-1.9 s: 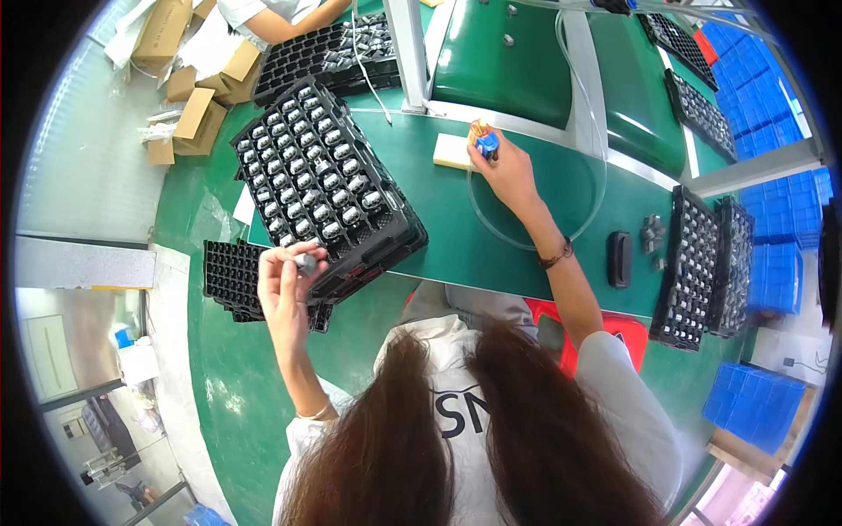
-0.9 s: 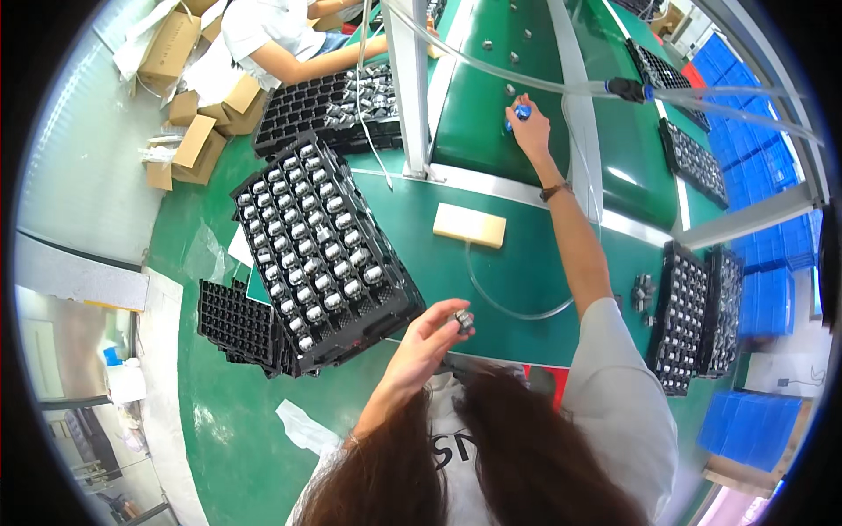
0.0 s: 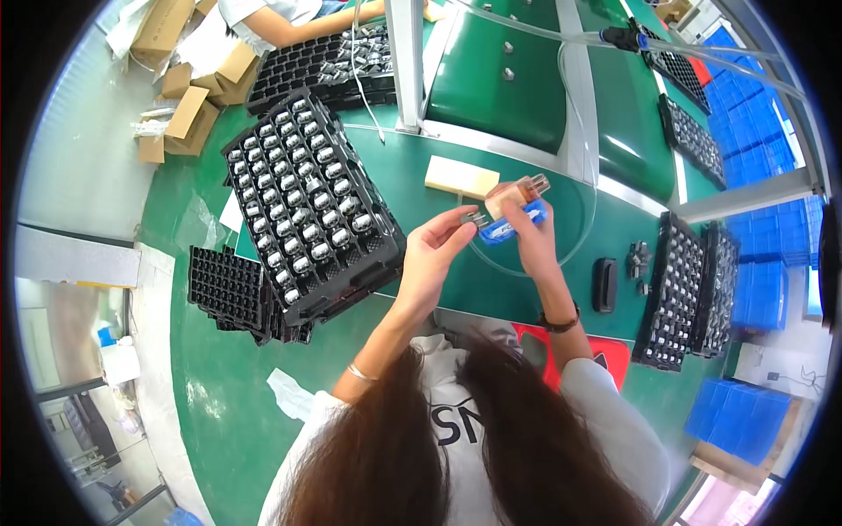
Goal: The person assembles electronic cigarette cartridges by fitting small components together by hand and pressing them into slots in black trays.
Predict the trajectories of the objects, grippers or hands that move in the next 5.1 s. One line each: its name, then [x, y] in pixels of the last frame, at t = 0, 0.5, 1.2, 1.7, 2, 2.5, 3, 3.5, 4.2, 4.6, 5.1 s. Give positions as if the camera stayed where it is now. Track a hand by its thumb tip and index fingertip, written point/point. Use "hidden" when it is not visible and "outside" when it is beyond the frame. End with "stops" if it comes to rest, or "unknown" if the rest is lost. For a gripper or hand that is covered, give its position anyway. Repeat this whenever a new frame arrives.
blue and amber handheld testing device: [514, 210] [488, 233] [476, 164] [475, 158] [514, 83] [519, 88] [487, 227] [487, 169] [481, 168] [515, 79] [503, 160]
small silver-grey cartridge: [476, 218] [453, 245] [490, 130] [505, 80] [511, 58] [508, 77] [508, 77] [508, 77] [508, 77] hidden hidden
small silver-grey cartridge: [362, 222] [362, 222] [356, 232] [405, 235] [444, 246] [444, 217] [451, 240] hidden hidden hidden [497, 61]
small silver-grey cartridge: [292, 296] [292, 296] [292, 296] [292, 296] [292, 296] [292, 296] [292, 296] [293, 293] [295, 272] [423, 227] [446, 195]
left hand: [470, 225]/[474, 208] [459, 248]/[457, 229] [366, 227]/[364, 220] [387, 226]/[402, 221] [430, 242]/[445, 232] [440, 224]/[445, 209] [453, 246]/[453, 228] [315, 283]/[309, 272] [282, 265]/[288, 259] [405, 224]/[420, 211] [442, 204]/[445, 187]
right hand: [506, 201]/[497, 191] [473, 233]/[467, 222] [458, 178]/[476, 159] [454, 170]/[477, 142] [496, 86]/[508, 83] [504, 83]/[511, 83] [475, 225]/[461, 217] [469, 167]/[482, 163] [459, 185]/[483, 154] [495, 79]/[510, 75] [489, 146]/[482, 138]

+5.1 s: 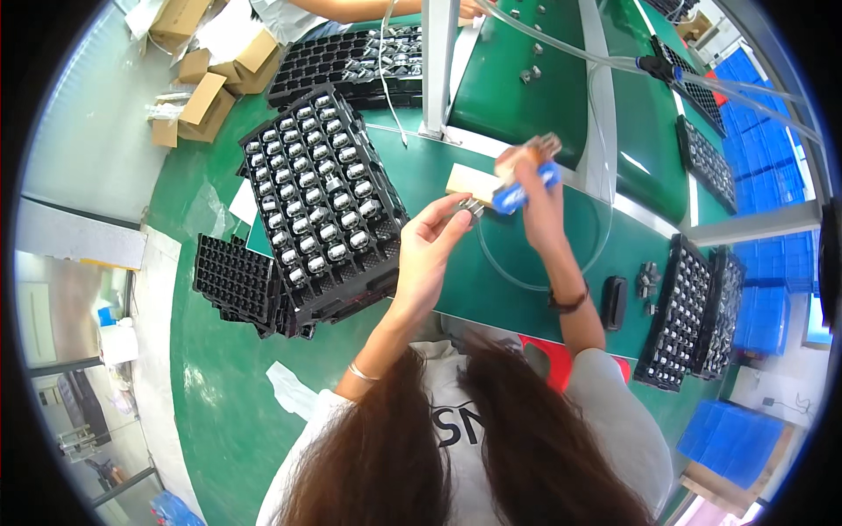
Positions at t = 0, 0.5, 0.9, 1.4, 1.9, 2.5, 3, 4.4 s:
blue and amber handheld testing device: [528, 175] [517, 246] [512, 178] [495, 176] [509, 124] [541, 86] [516, 235] [496, 178]
small silver-grey cartridge: [471, 206] [482, 249] hidden hidden hidden [535, 71] [540, 85] [540, 85]
small silver-grey cartridge: [359, 239] [359, 239] [356, 236] [352, 233] [398, 229] [452, 213] [479, 247] hidden
left hand: [465, 215]/[469, 198] [478, 255]/[478, 232] [397, 244]/[384, 218] [341, 232]/[343, 231] [381, 225]/[394, 213] [445, 220]/[446, 199] [476, 257]/[469, 227] [328, 242]/[330, 238]
right hand: [515, 160]/[507, 151] [501, 244]/[495, 228] [492, 177]/[501, 171] [490, 212]/[520, 176] [489, 129]/[504, 118] [523, 87]/[538, 85] [498, 233]/[487, 219] [476, 189]/[503, 164]

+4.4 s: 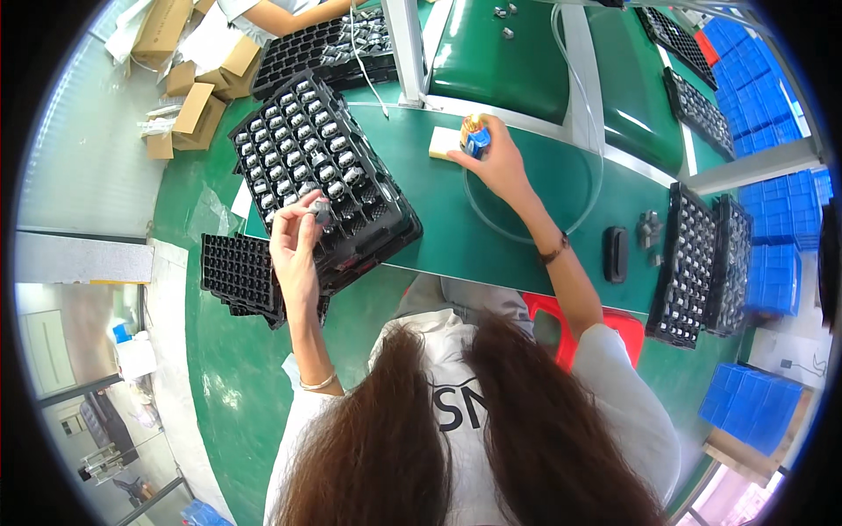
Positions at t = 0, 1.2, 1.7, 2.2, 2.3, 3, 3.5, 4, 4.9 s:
blue and amber handheld testing device: [476, 137] [509, 115] [480, 218] [467, 218] [480, 187] [475, 140] [489, 92] [513, 42] [478, 202]
small silver-grey cartridge: [320, 210] [414, 212] [431, 232] [431, 233] [444, 200] hidden hidden [503, 28] [485, 46]
small silver-grey cartridge: [305, 237] [305, 237] [305, 237] [305, 237] [305, 237] [296, 227] [460, 223] [455, 203] [445, 211]
left hand: [313, 213]/[315, 209] [443, 244]/[413, 179] [444, 244]/[433, 208] [440, 241]/[426, 210] [415, 235]/[390, 203] [293, 239]/[293, 234] [446, 213]/[463, 210] [441, 200]/[458, 192] [451, 223]/[444, 195]
right hand: [458, 150]/[482, 123] [499, 98]/[489, 89] [466, 222]/[451, 202] [453, 219]/[446, 208] [469, 183]/[465, 175] [479, 181]/[503, 145] [471, 97]/[486, 87] [502, 47]/[517, 40] [459, 215]/[456, 192]

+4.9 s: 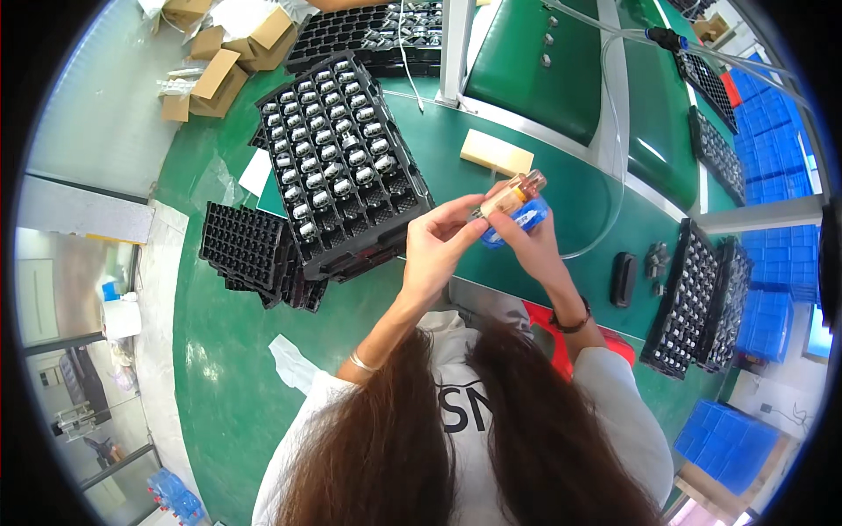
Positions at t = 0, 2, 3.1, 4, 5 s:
blue and amber handheld testing device: [514, 209] [514, 140] [554, 112] [520, 153] [538, 90]
small silver-grey cartridge: [479, 213] hidden [551, 62] [551, 62] hidden
small silver-grey cartridge: [307, 229] [449, 237] [495, 179] hidden hidden
small silver-grey cartridge: [384, 162] [384, 162] [384, 162] [387, 161] [438, 172]
left hand: [484, 226]/[479, 197] [442, 232]/[451, 225] [502, 207]/[496, 155] [397, 176]/[389, 158] [427, 166]/[429, 163]
right hand: [494, 218]/[493, 196] [501, 142]/[517, 132] [560, 93]/[546, 90] [507, 146]/[515, 142] [519, 90]/[530, 88]

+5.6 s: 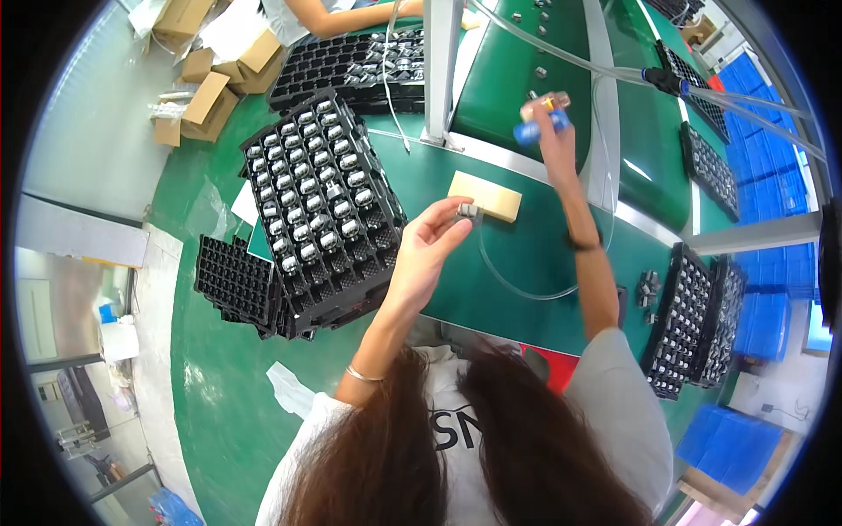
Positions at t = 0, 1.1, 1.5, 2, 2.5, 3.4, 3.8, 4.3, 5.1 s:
blue and amber handheld testing device: [543, 117] [507, 189] [495, 187] [523, 126] [540, 97] [490, 247] [502, 187] [499, 186] [494, 182]
small silver-grey cartridge: [467, 210] hidden hidden hidden [536, 75] [540, 95] stops
small silver-grey cartridge: [349, 227] [346, 229] [344, 217] [480, 258] [478, 249] [455, 258] hidden hidden hidden
small silver-grey cartridge: [328, 239] [328, 239] [328, 239] [328, 239] [328, 239] [328, 239] [334, 239] [344, 238] [449, 280]
left hand: [469, 225]/[471, 202] [356, 238]/[347, 222] [341, 226]/[339, 223] [465, 247]/[487, 240] [470, 248]/[481, 235] [458, 267]/[453, 238] [332, 246]/[326, 235] [333, 241]/[334, 237] [438, 276]/[448, 265]
right hand: [533, 112]/[533, 113] [488, 189]/[499, 182] [486, 218]/[518, 186] [506, 126]/[520, 121] [529, 96]/[545, 89] [476, 246]/[470, 233] [481, 193]/[500, 179] [488, 210]/[515, 178] [481, 186]/[502, 169]

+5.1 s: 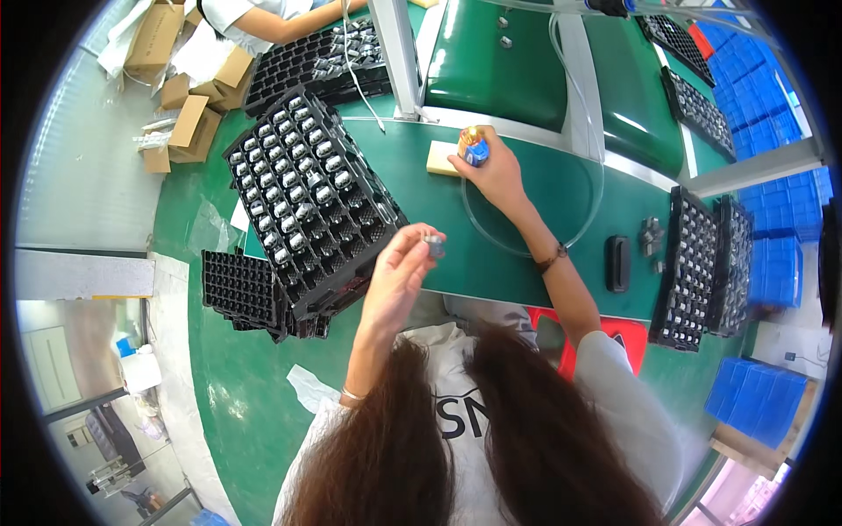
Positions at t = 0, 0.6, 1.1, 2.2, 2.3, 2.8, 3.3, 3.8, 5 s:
blue and amber handheld testing device: [474, 147] [516, 56] [497, 193] [478, 153] [475, 152] [495, 85] [516, 64] [489, 209] [479, 152]
small silver-grey cartridge: hidden [506, 36] [497, 55] [497, 55] [497, 55] [497, 55] hidden hidden hidden
small silver-grey cartridge: [434, 246] [455, 223] [457, 213] hidden hidden hidden [505, 43] [496, 56] [496, 56]
small silver-grey cartridge: [296, 241] [296, 241] [296, 241] [294, 240] [288, 237] [472, 237] [460, 204] [453, 221] hidden
small silver-grey cartridge: [280, 254] [280, 254] [280, 254] [280, 254] [280, 254] [280, 254] [280, 254] [280, 254] [301, 251]
left hand: [424, 244]/[433, 232] [451, 226]/[458, 211] [461, 222]/[459, 201] [293, 247]/[290, 242] [286, 243]/[285, 241] [455, 232]/[473, 221] [453, 209]/[454, 185] [455, 234]/[441, 196] [286, 249]/[292, 244]
right hand: [460, 153]/[479, 133] [500, 59]/[517, 57] [483, 189]/[469, 180] [463, 171]/[485, 140] [477, 185]/[500, 147] [475, 89]/[490, 83] [498, 63]/[513, 53] [472, 210]/[465, 194] [474, 188]/[496, 150]

